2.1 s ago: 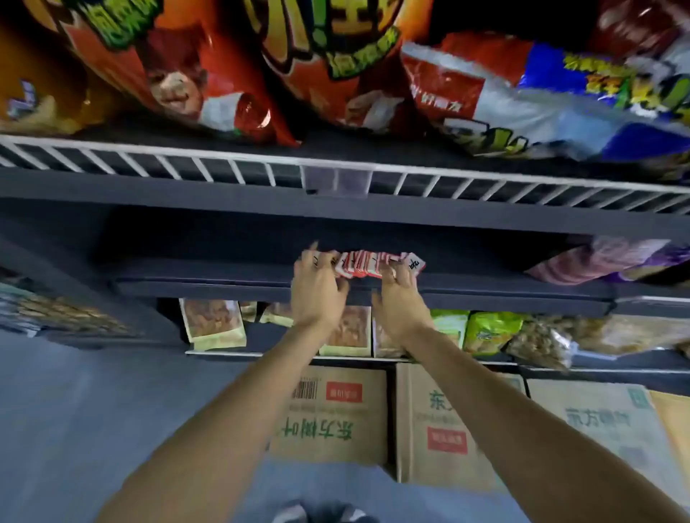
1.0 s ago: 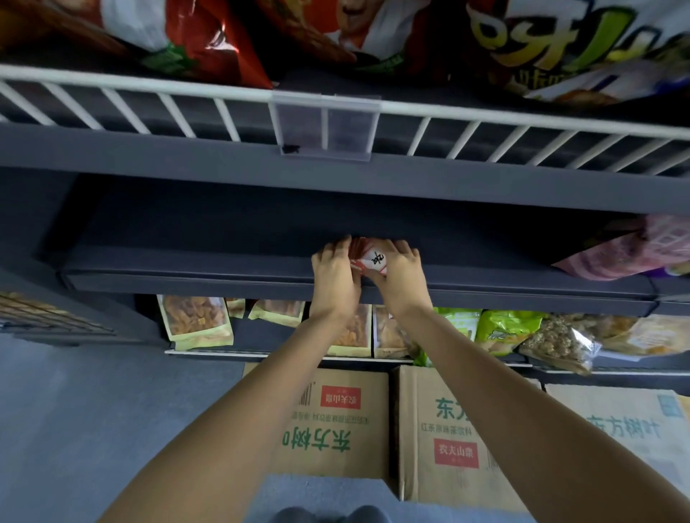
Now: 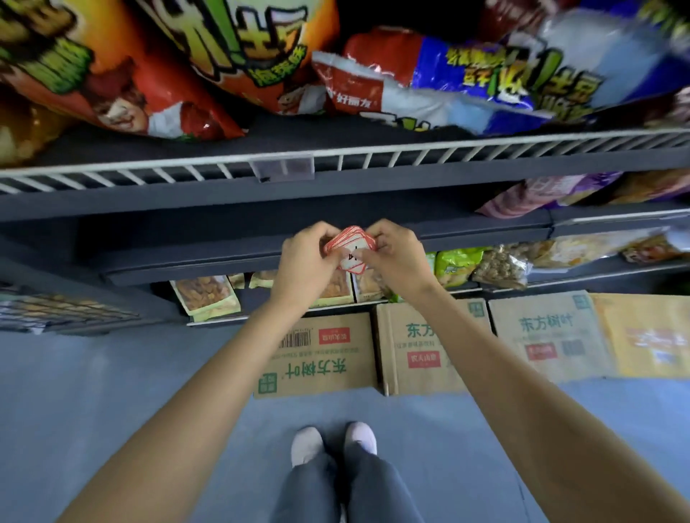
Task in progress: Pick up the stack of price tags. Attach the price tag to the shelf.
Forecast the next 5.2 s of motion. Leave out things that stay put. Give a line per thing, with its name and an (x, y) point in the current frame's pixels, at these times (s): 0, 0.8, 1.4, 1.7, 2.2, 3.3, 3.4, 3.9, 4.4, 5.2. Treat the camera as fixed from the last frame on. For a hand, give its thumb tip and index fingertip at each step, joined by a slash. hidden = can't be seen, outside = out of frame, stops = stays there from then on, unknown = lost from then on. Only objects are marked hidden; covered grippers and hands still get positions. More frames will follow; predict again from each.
stack of red-bordered price tags: (349, 247) outside hidden hidden hidden hidden hidden hidden hidden hidden
left hand: (347, 247)/(344, 234) outside unknown
right hand: (355, 251)/(362, 245) outside unknown

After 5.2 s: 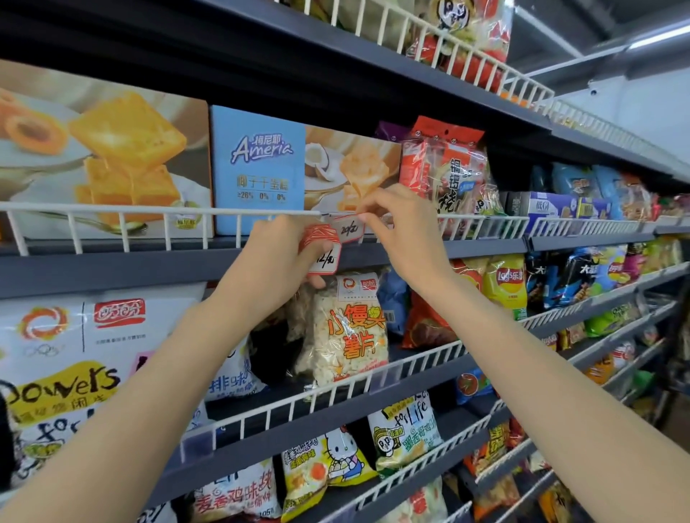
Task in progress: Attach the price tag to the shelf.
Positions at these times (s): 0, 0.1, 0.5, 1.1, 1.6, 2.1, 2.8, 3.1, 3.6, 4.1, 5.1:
stack of red-bordered price tags: (321, 249) (322, 250) (325, 254) (321, 249) (329, 247) (328, 245) (326, 249) (320, 249) (331, 240) (462, 247) (612, 246)
price tag marked 12: (326, 258) (326, 259) (329, 262) (323, 256) (331, 255) (331, 253) (330, 258) (324, 258) (339, 248) (470, 255) (623, 253)
left hand: (331, 236)/(335, 239) (333, 236)/(337, 239) (336, 238)/(342, 235) (328, 232)/(334, 207) (338, 232)/(347, 210) (337, 228)/(344, 208) (338, 235)/(342, 213) (330, 235)/(336, 211) (341, 225)/(340, 211) (479, 231)/(468, 222) (622, 236)/(621, 232)
right hand: (358, 212)/(356, 212) (362, 213)/(357, 216) (367, 216)/(357, 210) (358, 224)/(352, 215) (360, 224)/(351, 214) (362, 218)/(353, 212) (360, 219)/(354, 213) (357, 219)/(353, 213) (359, 219)/(352, 213) (474, 239)/(469, 241) (624, 243)/(619, 245)

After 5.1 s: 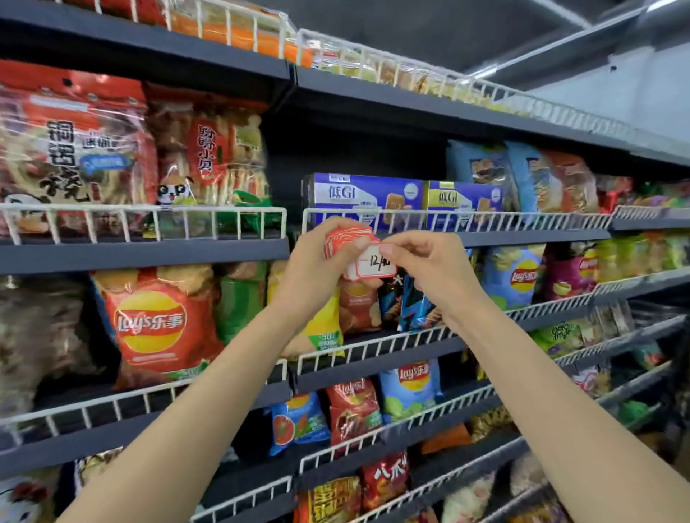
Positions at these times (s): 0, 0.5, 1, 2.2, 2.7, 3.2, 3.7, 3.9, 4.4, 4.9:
stack of red-bordered price tags: (354, 250) (337, 232) (180, 244) (175, 265) (178, 258) (156, 248) (149, 250) (160, 252) (145, 250) (138, 253)
price tag marked 12: (376, 261) (365, 239) (257, 229) (205, 213) (199, 214) (201, 207) (196, 196) (189, 201) (184, 197) (189, 219)
price tag marked 20: hidden hidden (190, 250) (180, 271) (184, 264) (167, 255) (161, 257) (172, 259) (157, 256) (151, 260)
left hand: (365, 233)/(369, 227) (348, 217)/(348, 215) (180, 227)/(156, 195) (176, 251)/(153, 204) (176, 242)/(156, 201) (157, 234)/(157, 208) (152, 231)/(154, 208) (158, 237)/(157, 210) (152, 234)/(155, 221) (153, 236)/(153, 222)
right hand: (382, 245)/(374, 248) (370, 227)/(368, 231) (271, 225)/(264, 225) (217, 208)/(211, 206) (211, 206)/(205, 202) (212, 200)/(208, 200) (205, 189)/(207, 198) (201, 197)/(200, 205) (190, 187)/(194, 191) (193, 205)/(195, 203)

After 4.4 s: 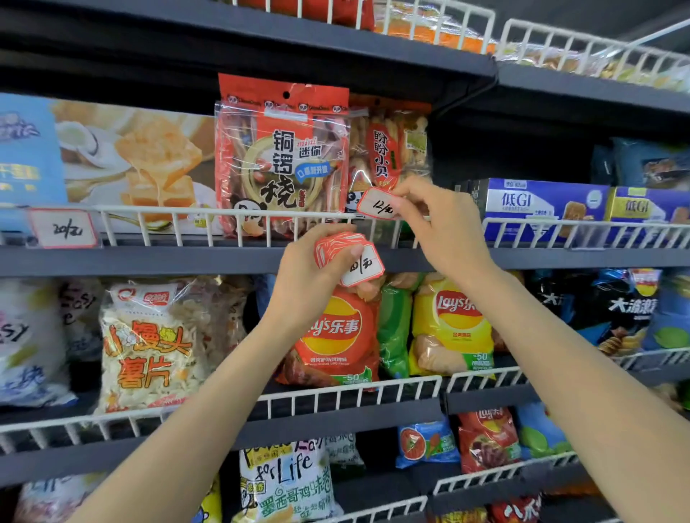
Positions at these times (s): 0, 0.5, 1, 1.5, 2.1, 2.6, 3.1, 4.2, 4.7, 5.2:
stack of red-bordered price tags: (350, 258) (346, 260) (344, 259) (346, 258) (346, 259) (346, 253) (346, 254) (358, 245) (548, 259) (607, 250)
price tag marked 12: (381, 205) (381, 227) (376, 232) (378, 233) (376, 232) (375, 231) (375, 232) (382, 228) stops
price tag marked 20: (361, 264) (357, 268) (354, 268) (355, 267) (352, 267) (351, 262) (351, 263) (367, 253) (555, 269) (631, 248)
left hand: (361, 242)/(359, 228) (361, 244)/(362, 230) (359, 244)/(359, 228) (359, 244)/(357, 226) (358, 244)/(359, 210) (358, 236)/(359, 201) (356, 238)/(358, 203) (369, 230)/(365, 219) (569, 243)/(570, 237) (627, 239)/(622, 225)
right hand: (392, 195)/(389, 199) (388, 212)/(389, 211) (391, 213)/(390, 214) (399, 234)/(386, 217) (391, 217)/(389, 210) (388, 211)/(387, 208) (393, 226)/(395, 214) (400, 226)/(392, 214) (560, 254)/(563, 256) (645, 236)/(641, 238)

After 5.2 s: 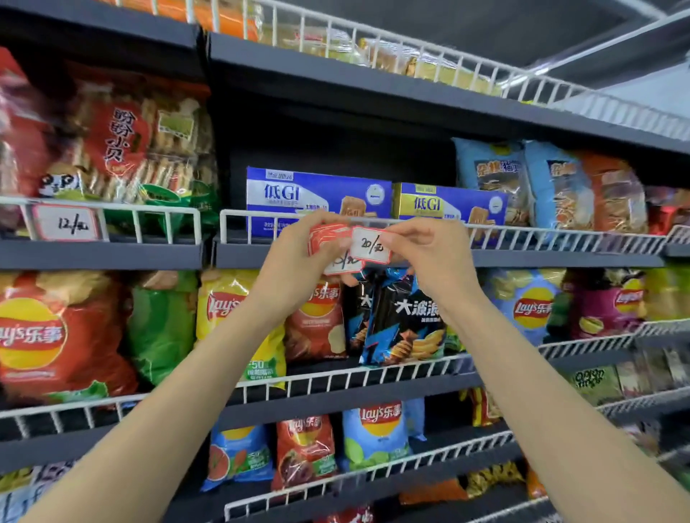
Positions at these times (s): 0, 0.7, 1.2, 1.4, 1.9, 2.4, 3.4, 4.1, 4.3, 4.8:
stack of red-bordered price tags: (335, 247) (358, 266) (349, 267) (343, 268) (341, 266) (342, 265) (339, 251) (495, 257) (576, 257) (625, 256)
price tag marked 20: (371, 246) (385, 222) (378, 211) (372, 230) (368, 237) (367, 236) (365, 235) (378, 235) (378, 235) hidden
price tag marked 15: (345, 260) (365, 275) (354, 274) (349, 275) (347, 274) (347, 272) (345, 258) (504, 266) (588, 265) (640, 259)
left hand: (351, 235)/(353, 221) (372, 252)/(369, 226) (360, 257)/(364, 229) (356, 254)/(356, 224) (354, 255)/(352, 224) (357, 253)/(353, 220) (352, 237)/(344, 224) (512, 245)/(502, 245) (595, 245)/(582, 246) (638, 251)/(632, 247)
right hand: (384, 233)/(379, 235) (395, 216)/(397, 213) (389, 202)/(390, 201) (380, 217)/(379, 217) (383, 226)/(377, 218) (379, 226)/(376, 219) (374, 236)/(370, 218) (507, 258)/(521, 257) (589, 255)/(609, 259) (645, 255)/(644, 250)

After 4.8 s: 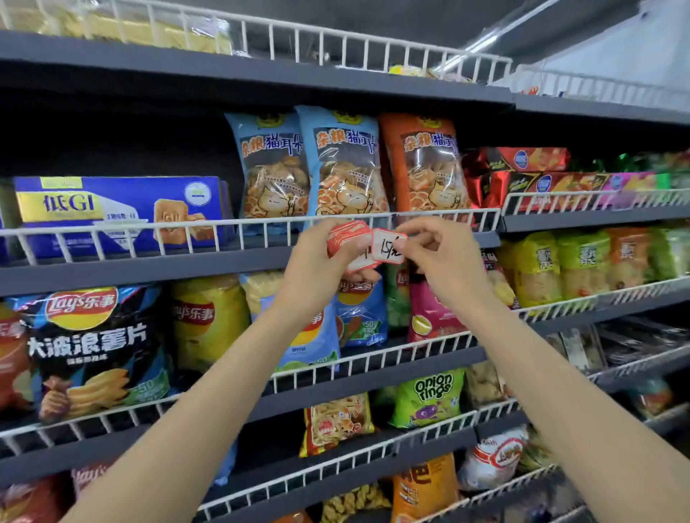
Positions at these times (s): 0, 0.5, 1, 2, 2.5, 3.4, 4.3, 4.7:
stack of red-bordered price tags: (351, 245) (409, 246) (404, 255) (400, 256) (400, 255) (397, 253) (531, 233) (627, 216)
price tag marked 15: (389, 246) (437, 221) (422, 206) (406, 225) (403, 227) (406, 227) (416, 225) (416, 225)
price tag marked 14: hidden (416, 250) (410, 259) (406, 259) (405, 260) (402, 257) (534, 238) (626, 219)
left hand: (363, 236)/(363, 231) (418, 235)/(397, 217) (414, 246)/(400, 223) (413, 245)/(404, 221) (412, 245)/(404, 219) (408, 242)/(402, 219) (539, 224)/(540, 219) (637, 207)/(625, 200)
right hand: (395, 239)/(391, 232) (447, 220)/(448, 216) (435, 199)/(429, 205) (423, 224)/(420, 217) (420, 232)/(417, 218) (418, 223)/(412, 213) (533, 234)/(537, 235) (621, 217)/(625, 222)

